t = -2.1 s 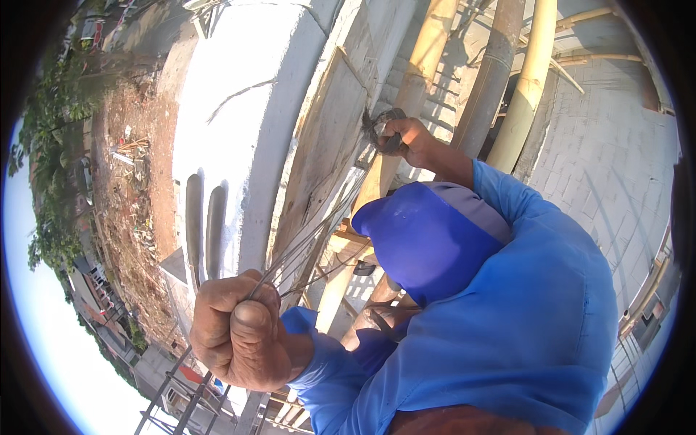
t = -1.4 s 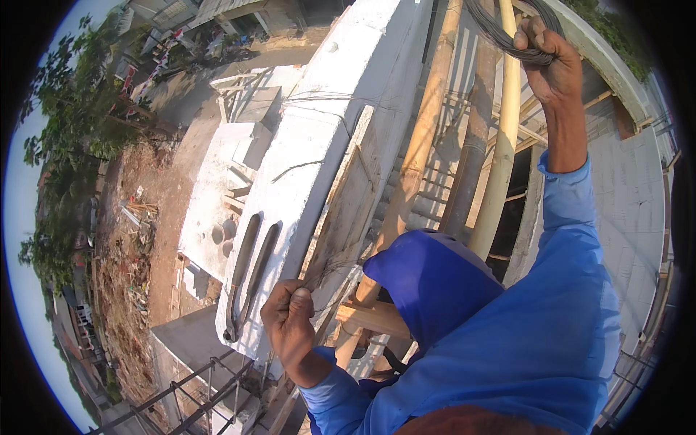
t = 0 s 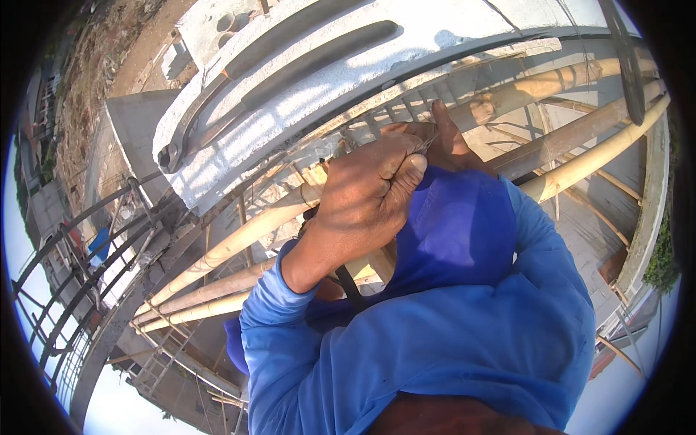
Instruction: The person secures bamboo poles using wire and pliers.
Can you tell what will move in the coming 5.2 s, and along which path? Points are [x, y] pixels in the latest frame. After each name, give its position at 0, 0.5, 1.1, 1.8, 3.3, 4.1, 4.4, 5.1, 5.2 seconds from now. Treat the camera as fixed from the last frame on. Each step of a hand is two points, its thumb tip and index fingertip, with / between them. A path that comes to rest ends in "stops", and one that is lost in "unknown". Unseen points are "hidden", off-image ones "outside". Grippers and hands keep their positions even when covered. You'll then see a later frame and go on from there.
length of thin tie wire strands: [424, 146] [433, 180] [370, 211] [404, 145] [406, 177] [312, 217] [330, 223] [340, 243] [337, 241]
left hand: [425, 161]/[414, 151] [393, 235]/[394, 219] [316, 250]/[317, 250] [402, 123]/[403, 123] [413, 193]/[412, 187] [312, 247]/[315, 245] [335, 253]/[337, 255] [341, 182]/[343, 175] [343, 177]/[345, 171]
right hand: [434, 110]/[400, 130] [505, 107]/[498, 107] [433, 125]/[432, 133] [410, 153]/[408, 163] [415, 133]/[406, 129] [374, 152]/[364, 151] [351, 152]/[352, 150] [335, 143]/[343, 142] [336, 142]/[343, 142]

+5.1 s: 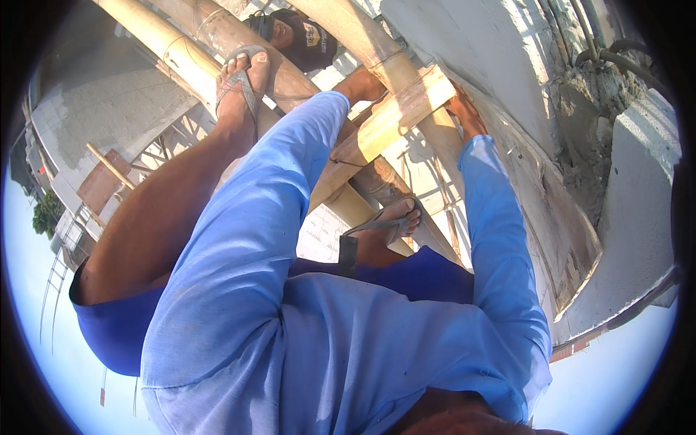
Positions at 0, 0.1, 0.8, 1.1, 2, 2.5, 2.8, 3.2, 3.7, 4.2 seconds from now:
length of thin tie wire strands: [299, 100] [298, 94] [351, 106] [380, 102] [363, 49] [368, 69] [375, 73] [378, 87] [402, 89] [413, 93]
left hand: [389, 81]/[394, 79] [395, 83]/[398, 81] [369, 90]/[368, 90] [377, 94]/[374, 92] [335, 15]/[328, 21] [365, 70]/[358, 59] [346, 66]/[335, 61] [359, 81]/[351, 78] [374, 80]/[365, 75] [377, 82]/[370, 77]
right hand: [452, 81]/[445, 84] [452, 82]/[445, 83] [453, 89]/[446, 89] [447, 90]/[439, 92] [437, 92]/[434, 83] [435, 91]/[430, 81] [435, 86]/[431, 81] [436, 85]/[436, 82] [440, 94]/[439, 93] [445, 101]/[444, 97]

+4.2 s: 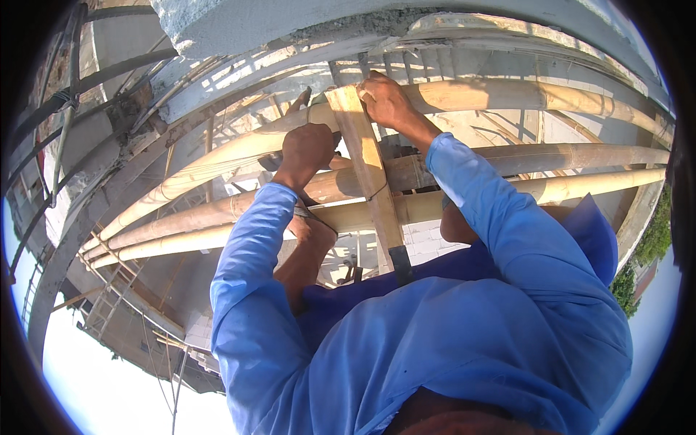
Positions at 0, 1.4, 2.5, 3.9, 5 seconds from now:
length of thin tie wire strands: [346, 117] [337, 105] [340, 119] [349, 114] [321, 118]
left hand: [324, 142]/[319, 144] [315, 125]/[312, 119] [341, 128]/[340, 128] [342, 126]/[337, 127] [310, 118]/[305, 119]
right hand: [363, 92]/[361, 90] [342, 110]/[340, 100] [353, 119]/[354, 116] [346, 88]/[341, 87] [337, 129]/[332, 123]

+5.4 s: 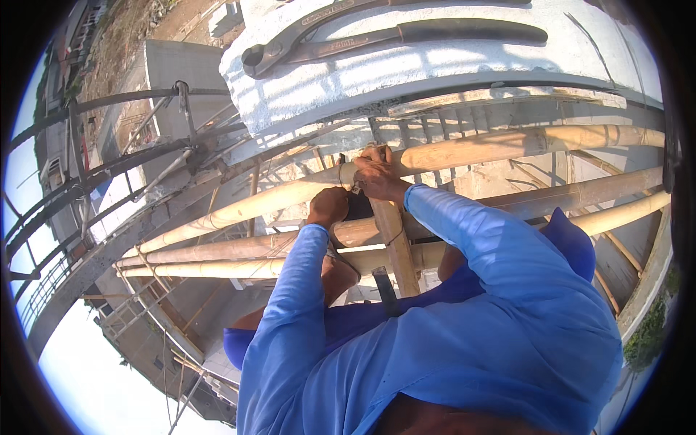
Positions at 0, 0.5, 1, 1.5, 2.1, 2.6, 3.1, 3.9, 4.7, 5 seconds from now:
long-handled steel pincer pliers: [381, 28] [346, 40] [374, 180] [310, 219] [291, 207] [310, 190] [318, 197] [353, 235] [344, 235] [356, 242]
length of thin tie wire strands: [357, 185] [367, 171] [376, 160] [363, 181] [374, 168] [358, 172] [364, 178] [370, 172] stops
left hand: [346, 200]/[347, 199] [384, 61]/outside [350, 206]/[341, 162] [278, 214]/[280, 199] [292, 237]/[285, 227] [301, 207]/[296, 197] [303, 204]/[301, 201] [346, 248]/[352, 245] [333, 246]/[340, 246] [348, 249]/[354, 245]
right hand: [364, 184]/[363, 182] [363, 183]/[363, 178] [358, 175]/[361, 172] [288, 189]/[288, 219] [323, 203]/[316, 199] [367, 183]/[351, 170] [364, 197]/[346, 175] [349, 230]/[343, 224] [331, 228]/[326, 224] [344, 237]/[344, 234]

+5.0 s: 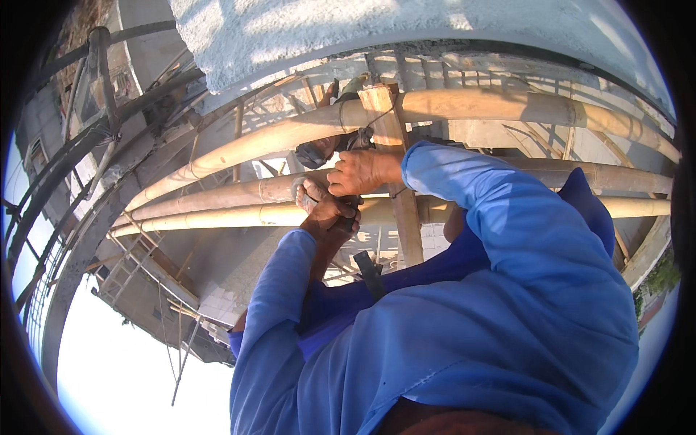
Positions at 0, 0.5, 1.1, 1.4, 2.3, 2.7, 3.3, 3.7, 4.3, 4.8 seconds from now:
long-handled steel pincer pliers: [351, 185] [348, 178] [321, 169] [311, 154] [317, 165] [350, 179] [317, 163] [319, 159] [319, 159] [313, 151]
left hand: [346, 199]/[353, 194] [338, 203]/[339, 190] [305, 190]/[316, 181] [291, 173]/[290, 172] [313, 179]/[301, 174] [340, 199]/[323, 188] [300, 183]/[299, 187] [313, 171]/[295, 159] [307, 193]/[306, 192] [293, 155]/[289, 141]
right hand: [344, 188]/[344, 184] [345, 183]/[339, 179] [336, 172]/[321, 160] [315, 156]/[308, 142] [334, 170]/[327, 167] [358, 181]/[350, 180] [312, 164]/[305, 146] [322, 160]/[315, 149] [323, 163]/[313, 155] [315, 152]/[309, 143]

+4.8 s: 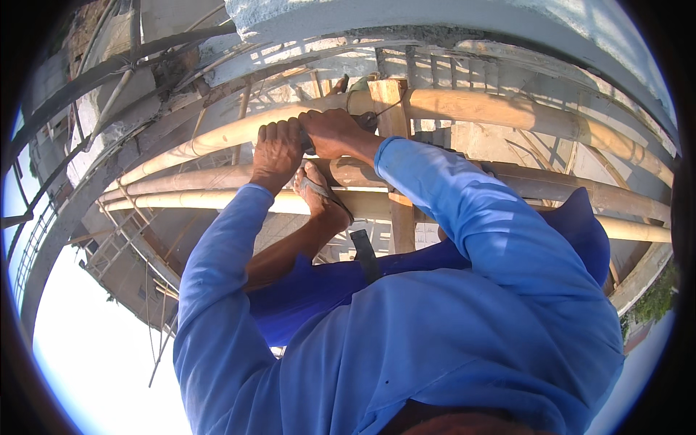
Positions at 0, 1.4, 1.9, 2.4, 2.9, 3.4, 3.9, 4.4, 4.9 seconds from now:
long-handled steel pincer pliers: [315, 137] [295, 157] [292, 156] [297, 139] [200, 227] hidden outside outside hidden
length of thin tie wire strands: [388, 108] [348, 104] [303, 126] [281, 183] [545, 228] hidden [618, 66] [608, 80] [612, 76]
left hand: [295, 139]/[294, 124] [285, 172]/[284, 165] [283, 122]/[308, 156] [294, 144]/[286, 150] [260, 307]/[238, 234] outside outside [563, 7]/outside [581, 17]/outside
right hand: [318, 139]/[312, 129] [312, 156]/[314, 145] [314, 122]/[319, 122] [294, 190]/[296, 184] [607, 260]/[606, 254] unknown

